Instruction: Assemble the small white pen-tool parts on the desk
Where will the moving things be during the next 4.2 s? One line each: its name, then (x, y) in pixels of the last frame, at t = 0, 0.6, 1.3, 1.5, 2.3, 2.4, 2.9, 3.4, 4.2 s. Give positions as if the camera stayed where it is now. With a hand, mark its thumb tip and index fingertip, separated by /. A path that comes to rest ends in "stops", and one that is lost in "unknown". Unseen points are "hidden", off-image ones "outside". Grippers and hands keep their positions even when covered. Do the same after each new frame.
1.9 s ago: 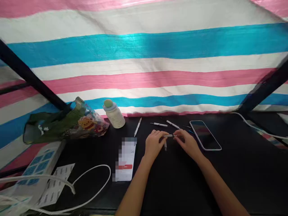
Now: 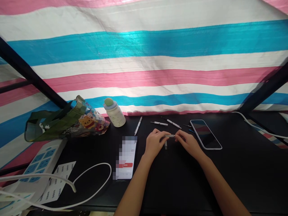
white pen barrel with grey grip: (170, 136) (170, 137) (170, 136) (169, 134) (169, 135) (169, 135) (170, 136) (173, 138) (172, 143)
left hand: (168, 138)/(171, 135) (169, 139)/(171, 135) (169, 139)/(170, 135) (166, 137)/(169, 134) (167, 138)/(169, 133) (167, 138)/(169, 134) (168, 138)/(169, 137) (171, 141)/(168, 137) (166, 142)/(167, 140)
right hand: (176, 136)/(176, 140) (177, 134)/(177, 141) (175, 136)/(176, 141) (174, 138)/(172, 139) (173, 141)/(171, 137) (173, 141)/(171, 137) (174, 138)/(172, 137) (175, 136)/(174, 136) (173, 140)/(172, 138)

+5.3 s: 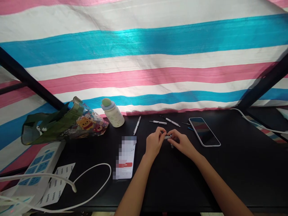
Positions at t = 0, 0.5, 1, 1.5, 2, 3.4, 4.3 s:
right hand: (169, 139)/(168, 136) (173, 133)/(172, 137) (173, 134)/(170, 132) (172, 136)/(171, 133) (173, 135)/(172, 133) stops

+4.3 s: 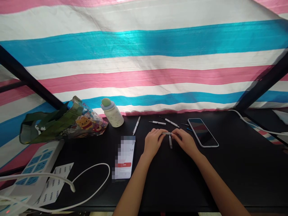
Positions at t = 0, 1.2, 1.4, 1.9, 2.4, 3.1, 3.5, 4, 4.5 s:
white pen barrel with grey grip: (171, 142) (171, 142) (171, 142) (171, 142) (171, 142) (171, 142) (171, 142) (171, 138) (172, 134)
white pen barrel with grey grip: (166, 133) (167, 133) (168, 134) (169, 135) (168, 133) (168, 135) (164, 138) (164, 141) (163, 144)
left hand: (165, 134)/(168, 133) (166, 135)/(168, 133) (166, 136)/(168, 135) (168, 136)/(169, 135) (165, 135)/(167, 132) (166, 136)/(166, 134) (165, 139)/(167, 137) (166, 141)/(167, 143) (165, 137)/(167, 133)
right hand: (173, 134)/(172, 136) (173, 135)/(172, 136) (173, 135)/(172, 138) (174, 134)/(175, 140) (172, 137)/(170, 135) (172, 138)/(170, 137) (172, 138)/(172, 138) (169, 142)/(171, 144) (173, 137)/(170, 129)

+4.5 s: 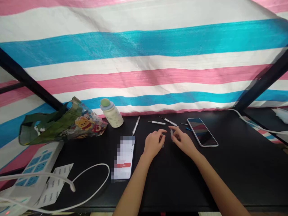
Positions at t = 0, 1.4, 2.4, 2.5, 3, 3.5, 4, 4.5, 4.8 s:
right hand: (173, 137)/(169, 129) (173, 133)/(173, 139) (172, 135)/(170, 136) (172, 135)/(171, 138) (172, 137)/(172, 136) (171, 137)/(171, 136) (173, 134)/(171, 138) (173, 134)/(172, 140) (171, 136)/(171, 136)

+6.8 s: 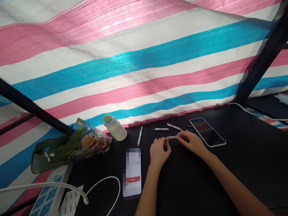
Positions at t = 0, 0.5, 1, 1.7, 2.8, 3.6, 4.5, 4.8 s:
white pen barrel with grey grip: (172, 137) (173, 137) (174, 138) (176, 149) (176, 149) hidden hidden hidden
left hand: (168, 148)/(169, 142) (165, 142)/(168, 142) (165, 142)/(168, 142) (170, 141)/(172, 140) stops
right hand: (178, 138)/(177, 138) (178, 135)/(181, 137) (178, 135)/(180, 136) (174, 141)/(175, 144) (175, 142)/(176, 140) (176, 140)/(176, 144) (176, 141)/(176, 141) (176, 142)/(175, 142)

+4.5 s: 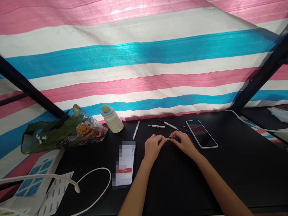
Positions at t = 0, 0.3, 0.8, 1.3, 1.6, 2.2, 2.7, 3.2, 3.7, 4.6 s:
right hand: (171, 139)/(170, 139) (171, 140)/(170, 139) (172, 137)/(173, 144) (172, 137)/(173, 144) (172, 136)/(173, 142) (172, 137)/(172, 142) (173, 136)/(173, 142) (172, 135)/(175, 146) (172, 135)/(173, 144) (172, 137)/(173, 143)

